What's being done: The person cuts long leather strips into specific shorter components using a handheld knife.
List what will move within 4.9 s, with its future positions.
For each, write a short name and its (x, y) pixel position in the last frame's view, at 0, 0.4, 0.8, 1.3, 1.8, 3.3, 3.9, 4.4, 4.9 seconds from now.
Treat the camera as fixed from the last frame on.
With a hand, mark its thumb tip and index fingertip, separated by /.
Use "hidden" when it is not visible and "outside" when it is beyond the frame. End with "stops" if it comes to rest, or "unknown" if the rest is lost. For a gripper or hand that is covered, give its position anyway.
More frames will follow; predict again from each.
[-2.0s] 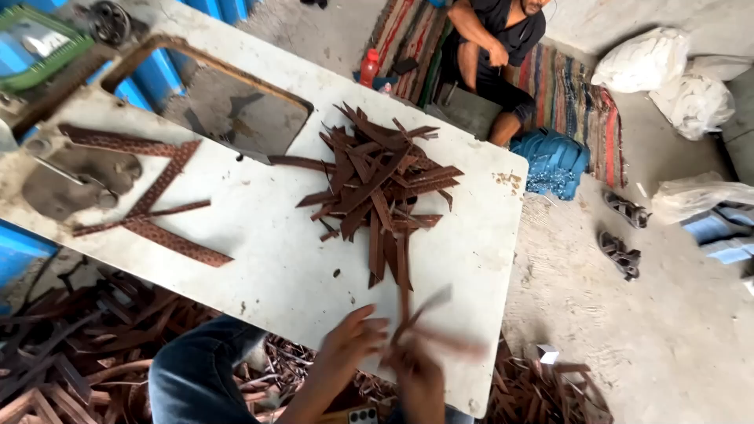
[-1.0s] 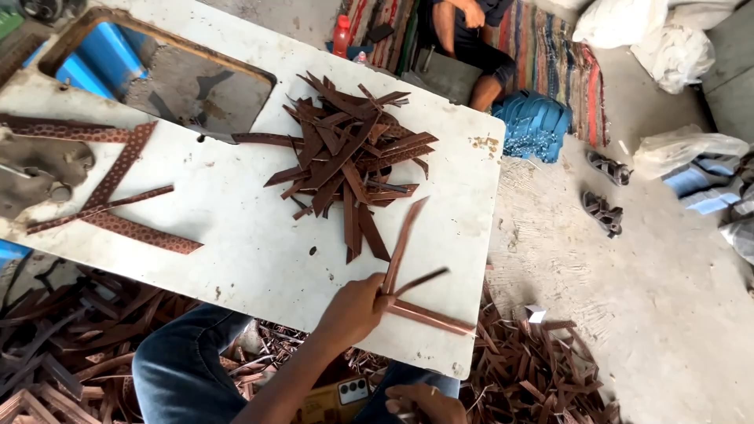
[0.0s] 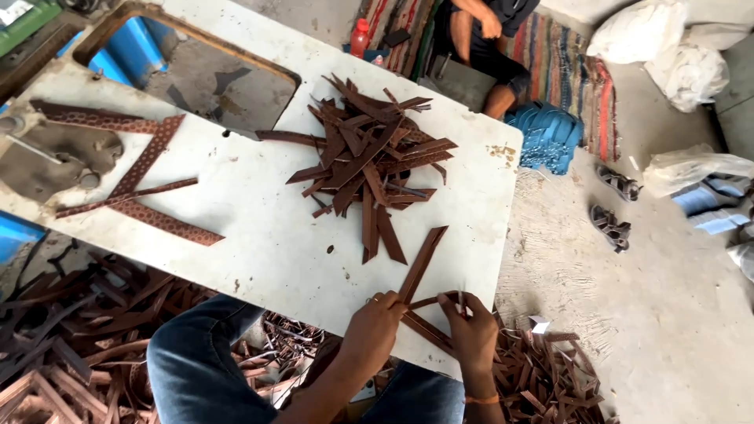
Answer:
small metal cutting knife: (462, 306) (442, 332) (429, 330) (421, 323) (422, 321) (421, 319) (419, 319) (418, 319) (412, 316)
thin dark leather strip: (426, 302) (361, 309) hidden hidden hidden hidden hidden hidden hidden
left hand: (395, 321)/(400, 312) (411, 314)/(399, 314) (405, 309)/(405, 311) (402, 309)/(400, 305) (399, 314)/(401, 307) (403, 307)/(400, 310) (395, 311)/(398, 306) stops
right hand: (444, 297)/(449, 300) (419, 320)/(418, 318) (421, 329)/(431, 349) (421, 327)/(432, 340) (422, 327)/(435, 340) (420, 326)/(435, 338) (420, 326)/(435, 339) (416, 324)/(427, 333) (409, 324)/(426, 334)

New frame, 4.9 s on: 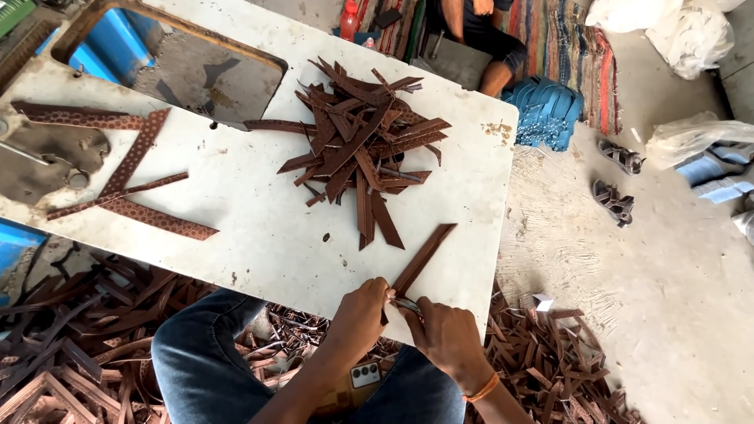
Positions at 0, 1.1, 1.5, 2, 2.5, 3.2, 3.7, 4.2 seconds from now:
small metal cutting knife: (408, 305) (407, 305) (406, 308) (403, 305) (404, 304) (400, 317) (376, 377) (437, 308)
brown V-shaped leather strap: (410, 273) (409, 278) (410, 279) (411, 278) (409, 277) (383, 281) (358, 331) hidden
left hand: (391, 296)/(382, 297) (372, 293)/(377, 297) (376, 289)/(377, 294) (378, 289)/(378, 295) (376, 286)/(378, 296) (234, 337)/(248, 333) (326, 351)/(339, 345) unknown
right hand: (405, 313)/(422, 322) (407, 312)/(422, 322) (402, 315)/(420, 323) (398, 314)/(417, 325) (399, 311)/(419, 320) (395, 330)/(408, 304) (371, 379)/(371, 354) (418, 301)/(418, 300)

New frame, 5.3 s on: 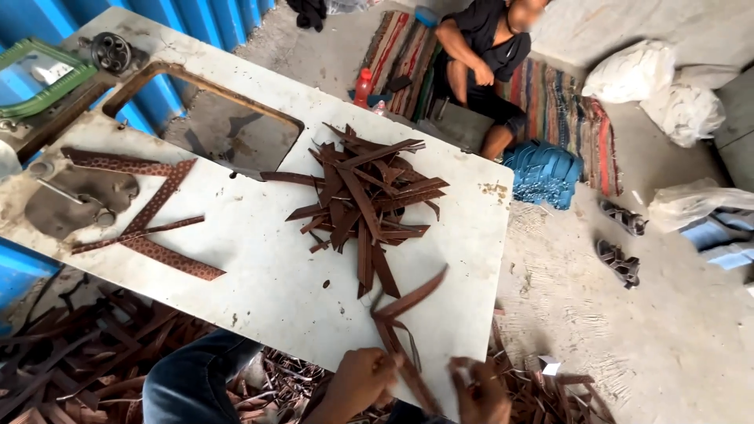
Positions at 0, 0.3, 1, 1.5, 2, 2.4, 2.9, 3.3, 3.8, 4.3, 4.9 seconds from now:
small metal cutting knife: (467, 377) (432, 386) (436, 383) (421, 358) (412, 361) (417, 361) (415, 353) (405, 359) (407, 355) stops
brown V-shaped leather strap: (389, 318) (396, 312) (397, 324) (396, 319) (403, 324) (403, 323) (400, 321) stops
thin dark leather strip: (410, 338) (409, 340) (417, 350) (408, 343) (396, 341) (386, 340) (374, 338) (378, 339) hidden hidden (376, 347)
left hand: (394, 355)/(394, 365) (391, 328)/(388, 296) (395, 341)/(385, 332) (393, 351)/(390, 341) (385, 354)/(383, 344) (385, 342)/(381, 344) (384, 341)/(379, 346) (387, 340)/(382, 342) (389, 341)/(384, 341) (391, 350)/(387, 343) (388, 341)/(381, 343)
right hand: (454, 371)/(457, 363) (423, 392)/(431, 363) (428, 384)/(444, 369) (424, 361)/(426, 341) (395, 356)/(395, 367) (407, 362)/(416, 367) (406, 355)/(420, 359) (406, 363)/(415, 370) (406, 361)/(420, 375) (400, 357)/(419, 375) (401, 356)/(422, 374)

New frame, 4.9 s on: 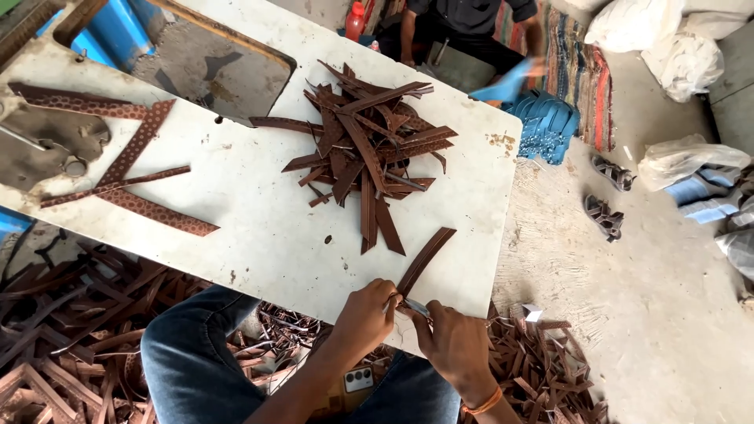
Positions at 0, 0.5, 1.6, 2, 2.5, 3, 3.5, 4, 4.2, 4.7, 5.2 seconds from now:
thin dark leather strip: (388, 303) (379, 301) (381, 302) (380, 300) (381, 302) (382, 306) (377, 292) (368, 292) (369, 293) (350, 284) (238, 337)
left hand: (400, 298)/(392, 299) (393, 295)/(390, 299) (394, 297)/(390, 300) (393, 296)/(390, 298) (394, 297)/(389, 300) (396, 298)/(391, 300) (389, 294)/(383, 295) (381, 293)/(378, 293) (380, 295)/(377, 295) (366, 285)/(367, 290) (263, 336)/(269, 330)
right hand: (412, 312)/(432, 328) (415, 309)/(430, 326) (408, 311)/(429, 324) (412, 309)/(428, 320) (411, 310)/(428, 321) (412, 307)/(429, 322) (409, 308)/(425, 319) (402, 308)/(416, 320) (402, 307)/(422, 318) (402, 306)/(418, 316) (409, 320)/(421, 309)

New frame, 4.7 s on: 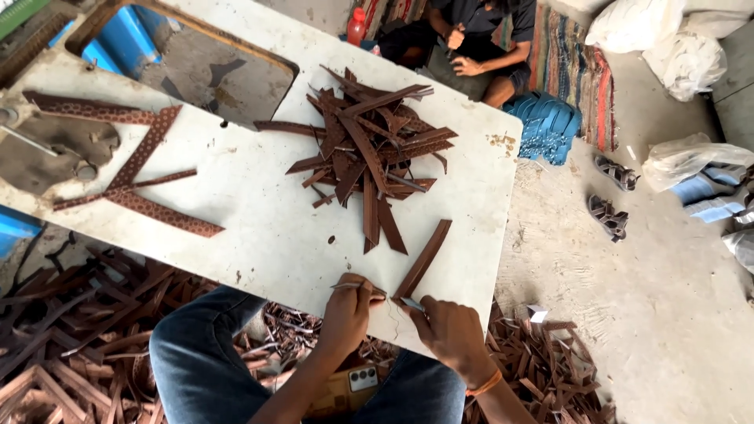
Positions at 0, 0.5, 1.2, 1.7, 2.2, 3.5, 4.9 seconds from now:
small metal cutting knife: (412, 305) (424, 316) (427, 317) (429, 311) (479, 319) (435, 319) (423, 312)
brown V-shaped leather strap: (412, 277) (424, 289) (121, 307) hidden hidden hidden hidden
brown V-shaped leather strap: (352, 127) (352, 127) (352, 127) (381, 115) (421, 241) (428, 274) (426, 276)
thin dark leather strip: (356, 286) (245, 338) hidden hidden hidden hidden hidden
left hand: (372, 287)/(373, 293) (270, 337)/(275, 332) (267, 335)/(284, 327) (364, 151)/(386, 137) (411, 300)/(426, 288) (405, 312)/(400, 301) (404, 295)/(398, 298)
right hand: (408, 309)/(423, 319) (415, 322)/(427, 312) (405, 319)/(407, 315) (419, 304)/(417, 306) (503, 300)/(475, 305) (417, 313)/(413, 318) (422, 312)/(439, 329)

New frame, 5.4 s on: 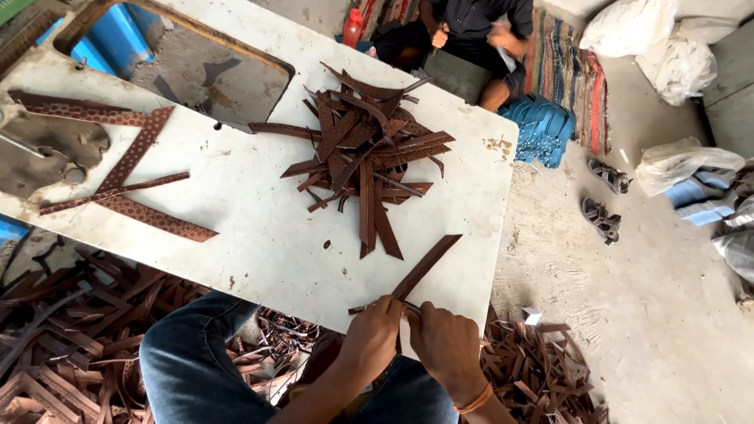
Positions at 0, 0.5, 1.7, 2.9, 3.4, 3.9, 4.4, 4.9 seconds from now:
small metal cutting knife: (411, 309) (412, 311) (406, 312) (400, 303) (398, 305) (396, 308) (397, 303) (395, 302)
left hand: (393, 317)/(394, 308) (387, 298)/(389, 300) (380, 298)/(383, 302) (374, 293)/(374, 297) (368, 293)/(370, 302) (370, 292)/(370, 300) (367, 297)/(365, 296) (369, 299)/(367, 297)
right hand: (408, 313)/(427, 331) (409, 317)/(429, 332) (405, 314)/(420, 327) (396, 310)/(416, 321) (396, 311)/(414, 322) (392, 313)/(406, 319) (391, 310)/(412, 321) (389, 306)/(407, 317)

